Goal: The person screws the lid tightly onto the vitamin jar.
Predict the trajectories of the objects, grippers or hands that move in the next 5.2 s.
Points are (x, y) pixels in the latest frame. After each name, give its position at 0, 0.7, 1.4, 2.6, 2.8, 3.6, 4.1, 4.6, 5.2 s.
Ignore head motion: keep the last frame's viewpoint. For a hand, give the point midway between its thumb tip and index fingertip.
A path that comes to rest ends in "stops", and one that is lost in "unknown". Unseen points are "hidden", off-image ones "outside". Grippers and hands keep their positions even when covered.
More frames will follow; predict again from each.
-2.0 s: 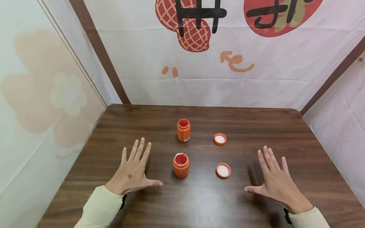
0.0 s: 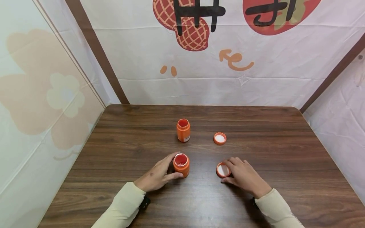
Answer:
orange vitamin jar: (181, 166) (182, 166) (190, 166) (194, 168) stops
orange jar lid with white liner: (223, 170) (222, 170) (219, 167) (210, 167) (208, 168) (203, 168) stops
left hand: (174, 163) (177, 164) (185, 166) (189, 169) stops
right hand: (214, 172) (214, 171) (210, 167) (200, 167) (199, 168) (193, 168) stops

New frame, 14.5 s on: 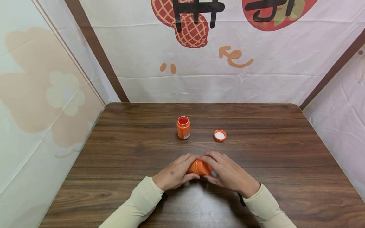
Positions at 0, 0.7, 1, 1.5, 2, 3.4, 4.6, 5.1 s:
orange vitamin jar: (193, 168) (193, 168) (193, 168) (194, 168) (193, 167) (179, 159) (161, 144) (161, 142)
orange jar lid with white liner: (204, 167) (204, 167) (204, 166) (204, 166) (203, 165) (178, 150) (159, 134) (159, 133)
left hand: (193, 166) (193, 167) (193, 167) (194, 166) (193, 165) (171, 155) (152, 139) (151, 149)
right hand: (194, 168) (195, 169) (194, 169) (195, 167) (194, 166) (173, 152) (155, 137) (161, 142)

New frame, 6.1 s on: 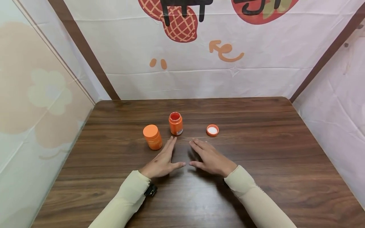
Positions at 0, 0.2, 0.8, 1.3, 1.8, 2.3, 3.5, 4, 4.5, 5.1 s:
orange vitamin jar: (176, 124) (176, 124) (176, 124) (176, 124) (177, 123) (176, 122) (186, 134) (192, 140) (193, 143) (192, 145)
orange jar lid with white liner: (213, 130) (213, 130) (213, 130) (213, 130) (210, 131) (210, 138) (208, 141) (207, 140) (208, 142) (201, 144)
left hand: (173, 149) (174, 144) (172, 134) (170, 127) (167, 122) (168, 121) (180, 133) (186, 139) (188, 143) (189, 145)
right hand: (182, 153) (187, 152) (199, 142) (202, 135) (203, 139) (204, 144) (200, 142) (199, 139) (198, 141) (192, 144)

